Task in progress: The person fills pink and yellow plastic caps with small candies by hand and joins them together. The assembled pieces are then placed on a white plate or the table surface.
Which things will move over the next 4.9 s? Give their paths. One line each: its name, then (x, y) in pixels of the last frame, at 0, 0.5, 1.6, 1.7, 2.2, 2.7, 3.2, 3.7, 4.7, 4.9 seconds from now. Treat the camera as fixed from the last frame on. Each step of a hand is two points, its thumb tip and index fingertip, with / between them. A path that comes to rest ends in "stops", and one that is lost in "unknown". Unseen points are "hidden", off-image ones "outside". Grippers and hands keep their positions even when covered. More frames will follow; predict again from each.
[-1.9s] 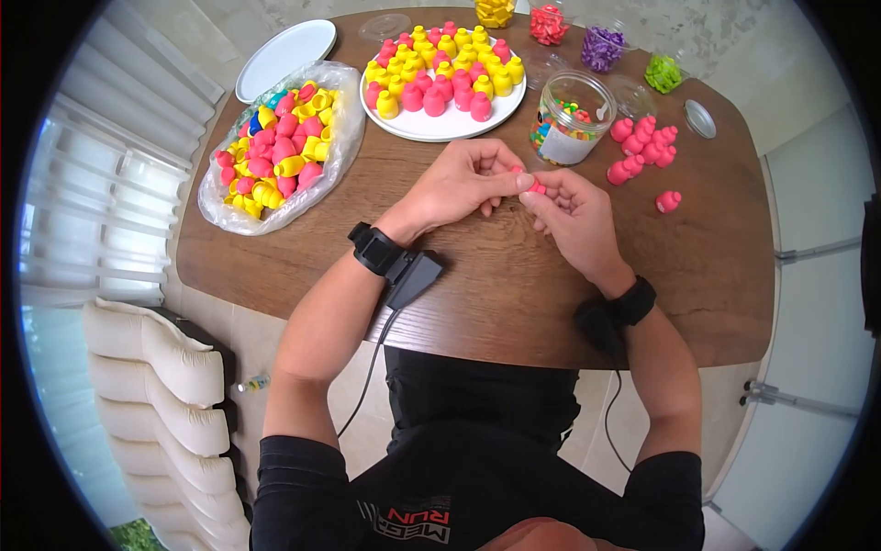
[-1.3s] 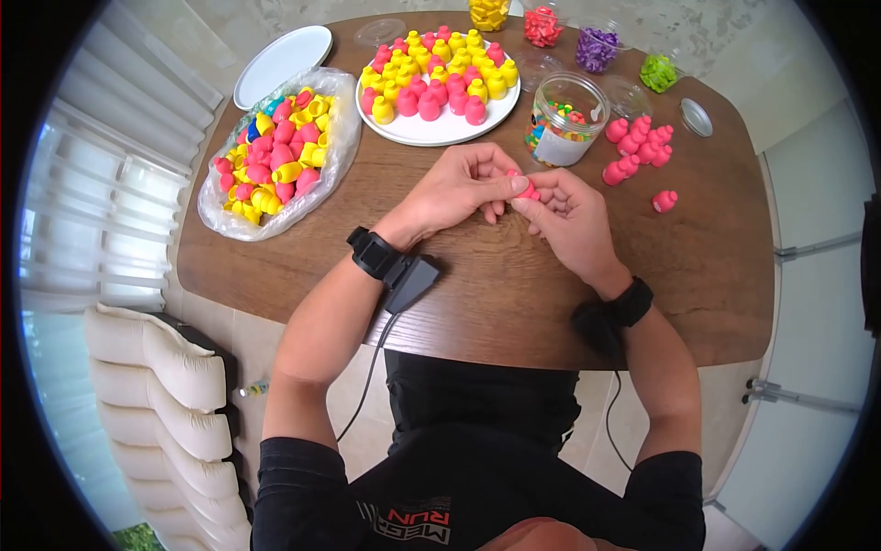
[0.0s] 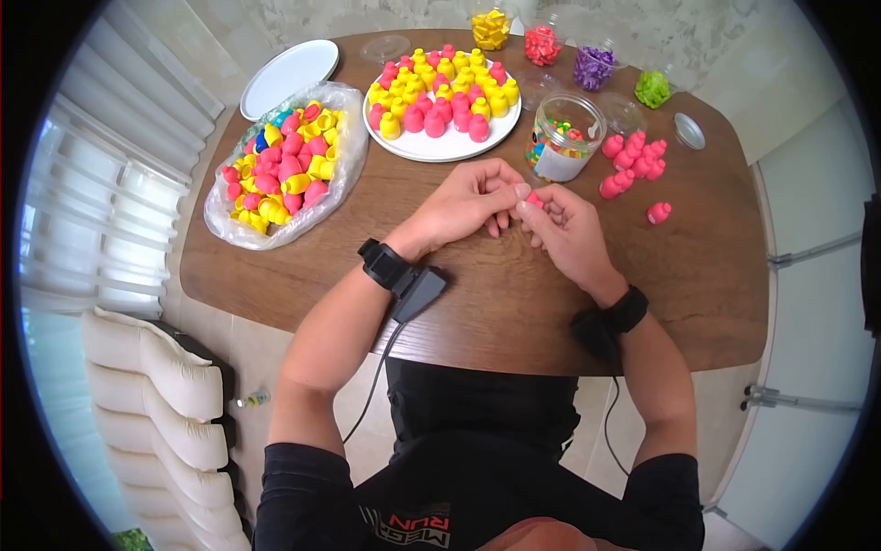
pink plastic capsule: (531, 200) (533, 200) (523, 201) (524, 202) (528, 205) (541, 197) (623, 209) (632, 211) stops
left hand: (526, 188)/(523, 194) (526, 188)/(523, 192) (523, 181)/(523, 189) (524, 181)/(523, 192) (527, 189)/(525, 192) (523, 180)/(524, 192) (525, 186)/(520, 196) (524, 186)/(516, 198) (412, 133)/(395, 119) (416, 116)/(399, 99)
right hand: (522, 205)/(520, 206) (523, 204)/(520, 204) (522, 208)/(521, 196) (522, 208)/(522, 198) (522, 217)/(525, 196) (532, 203)/(535, 194) (615, 217)/(625, 210) (620, 214)/(630, 190) (517, 225)/(521, 231) (520, 223)/(523, 229)

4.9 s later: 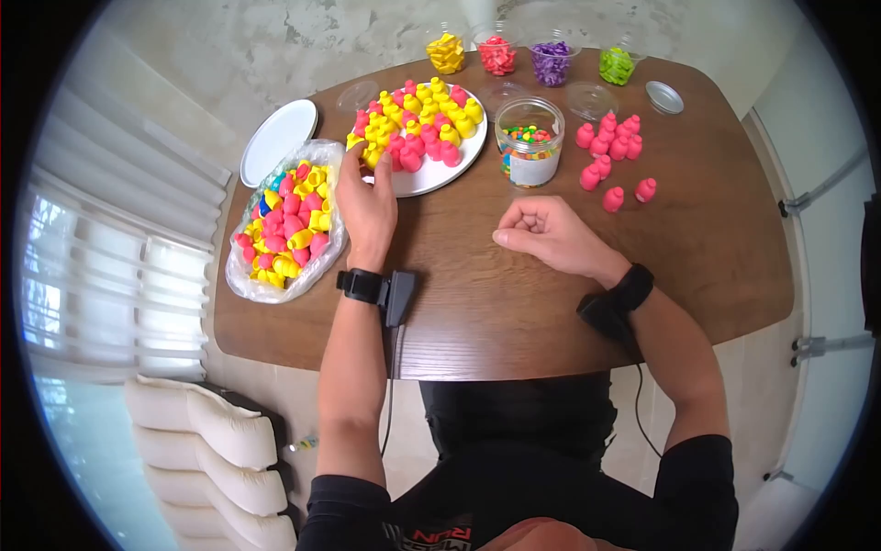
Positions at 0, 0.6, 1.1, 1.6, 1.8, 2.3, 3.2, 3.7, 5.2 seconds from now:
yellow capsule base: (372, 160) (492, 221) (496, 218) (499, 208) (483, 195) (493, 110) (499, 209) stops
yellow capsule cap: (370, 152) (507, 216) (514, 211) (520, 194) (518, 192) (512, 200) (514, 191) (509, 200) (515, 207)
left hand: (387, 158)/(369, 146) (503, 232)/(494, 189) (507, 231)/(500, 218) (506, 221)/(504, 201) (491, 207)/(488, 188) (510, 118)/(497, 100) (492, 194)/(496, 200) (492, 191)/(494, 198) (497, 195)/(505, 209)
right hand: (498, 235)/(505, 240) (494, 225)/(498, 215) (502, 218)/(503, 211) (518, 184)/(514, 189) (504, 200)/(510, 194) (507, 211)/(513, 204) (508, 198)/(506, 196) (504, 210)/(496, 196) (501, 216)/(503, 206)

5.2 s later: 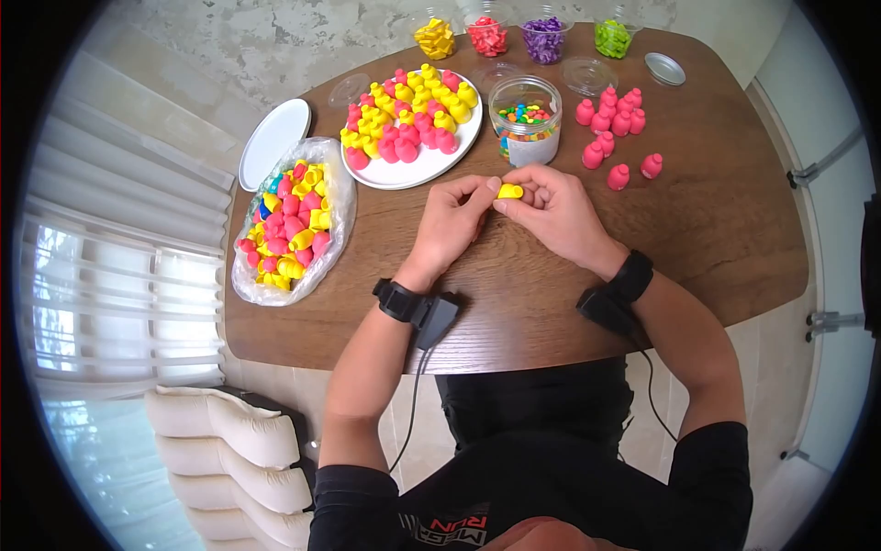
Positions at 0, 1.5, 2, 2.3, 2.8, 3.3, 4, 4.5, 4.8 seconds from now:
yellow capsule base: (502, 191) (510, 200) (509, 200) (508, 200) (578, 188) stops
yellow capsule cap: (515, 191) (516, 200) (513, 196) (511, 193) (580, 178) stops
pink capsule base: (447, 143) (447, 143) (447, 143) (447, 143) (447, 143) (446, 143) (444, 142) (488, 214) (495, 210)
pink capsule cap: (443, 135) (443, 135) (443, 135) (443, 135) (443, 135) (443, 134) (443, 133) (499, 202) (507, 205)
left hand: (495, 181)/(505, 194) (506, 192)/(506, 199) (503, 189)/(506, 193) (500, 193)/(502, 192) (535, 187)/(536, 186) (478, 156)/(474, 156) (444, 137)/(435, 136) (495, 224)/(493, 173) (499, 228)/(497, 192)
right hand: (501, 202)/(503, 191) (506, 211)/(521, 199) (498, 230)/(523, 227) (492, 253)/(515, 252) (492, 265)/(513, 261) (494, 262)/(510, 259) (493, 238)/(507, 239) (490, 215)/(496, 203) (487, 218)/(499, 207)

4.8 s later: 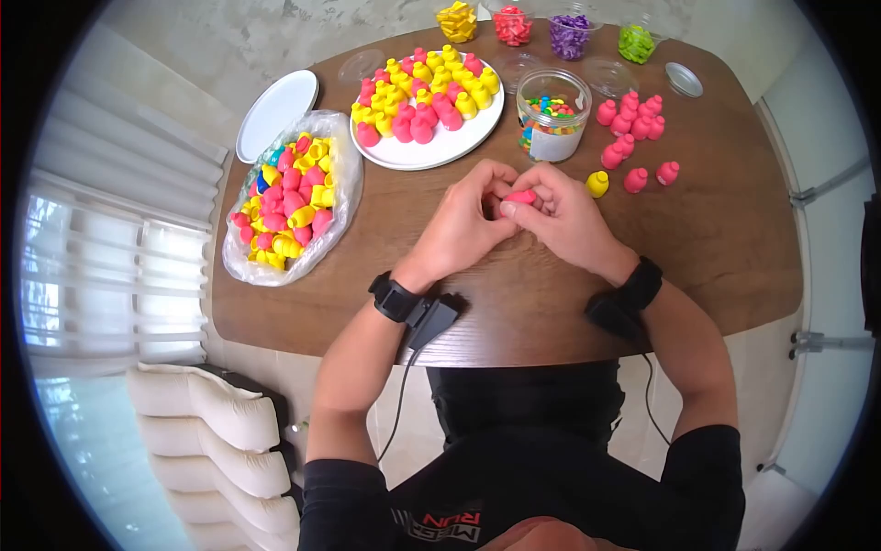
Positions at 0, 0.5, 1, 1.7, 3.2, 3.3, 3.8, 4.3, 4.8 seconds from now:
pink capsule base: (512, 201) (512, 205) (511, 201) (510, 199) (514, 135) (514, 120) (536, 73) (503, 173) (515, 187)
pink capsule cap: (526, 197) (532, 196) (531, 192) (533, 188) (533, 184) (532, 185) (531, 189) (531, 180) (529, 179)
left hand: (516, 219)/(516, 182) (524, 221)/(522, 207) (522, 216)/(521, 198) (524, 213)/(521, 196) (525, 143)/(523, 128) (529, 128)/(524, 114) (551, 81)/(536, 75) (500, 156)/(498, 162) (509, 170)/(514, 188)
right hand: (507, 208)/(519, 198) (517, 204)/(524, 199) (519, 196)/(519, 195) (517, 195)/(522, 188) (520, 194)/(524, 188) (519, 195)/(524, 189) (521, 198)/(527, 195) (524, 189)/(526, 178) (522, 192)/(512, 175)

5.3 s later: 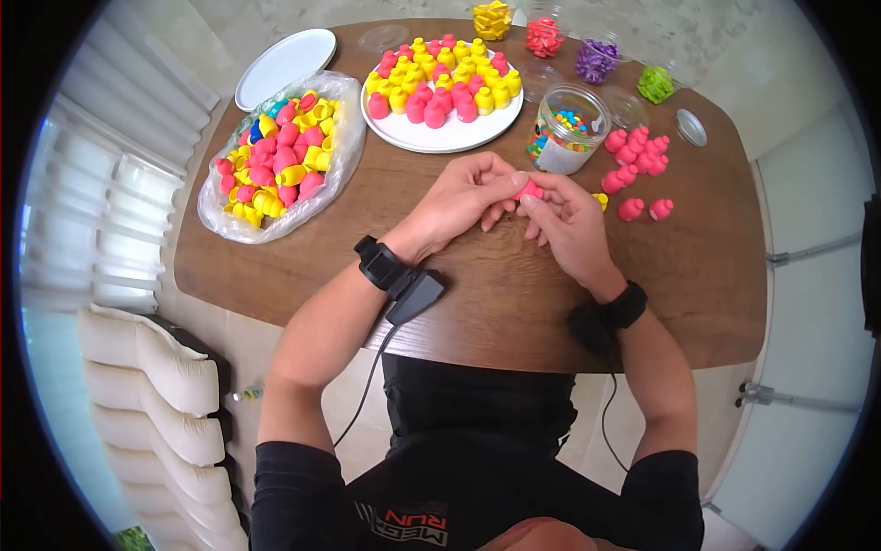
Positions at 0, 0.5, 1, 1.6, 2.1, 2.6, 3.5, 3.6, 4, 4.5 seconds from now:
left hand: (521, 175)/(519, 187) (523, 179)/(521, 183) (523, 183)/(522, 185) (535, 211)/(525, 194) (526, 215)/(526, 199) (525, 213)/(526, 196) (526, 207)/(531, 197) (525, 207)/(532, 198) stops
right hand: (527, 200)/(519, 180) (532, 192)/(526, 176) (535, 187)/(530, 201) (538, 183)/(530, 195) (526, 195)/(527, 190) (528, 196)/(525, 185) (532, 193)/(531, 178) (533, 195)/(531, 180) (532, 197)/(526, 188) (529, 200)/(525, 195)

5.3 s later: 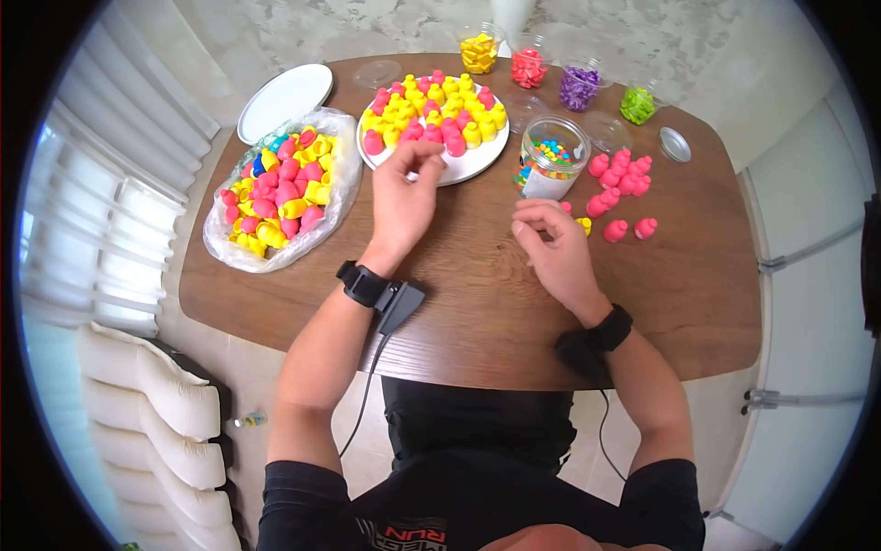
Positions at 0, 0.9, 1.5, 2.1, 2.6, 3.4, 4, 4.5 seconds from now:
pink capsule base: hidden (429, 158) (502, 232) (505, 230) (500, 213) (513, 129) (510, 147) (498, 188)
pink capsule cap: (432, 135) (432, 150) (517, 226) (524, 223) (519, 223) (510, 224) (516, 220) (519, 217)
left hand: (437, 157)/(442, 150) (436, 164)/(427, 146) (513, 244)/(512, 211) (516, 245)/(513, 212) (506, 230)/(504, 206) (517, 138)/(513, 115) (510, 153)/(506, 133) (484, 175)/(507, 179)

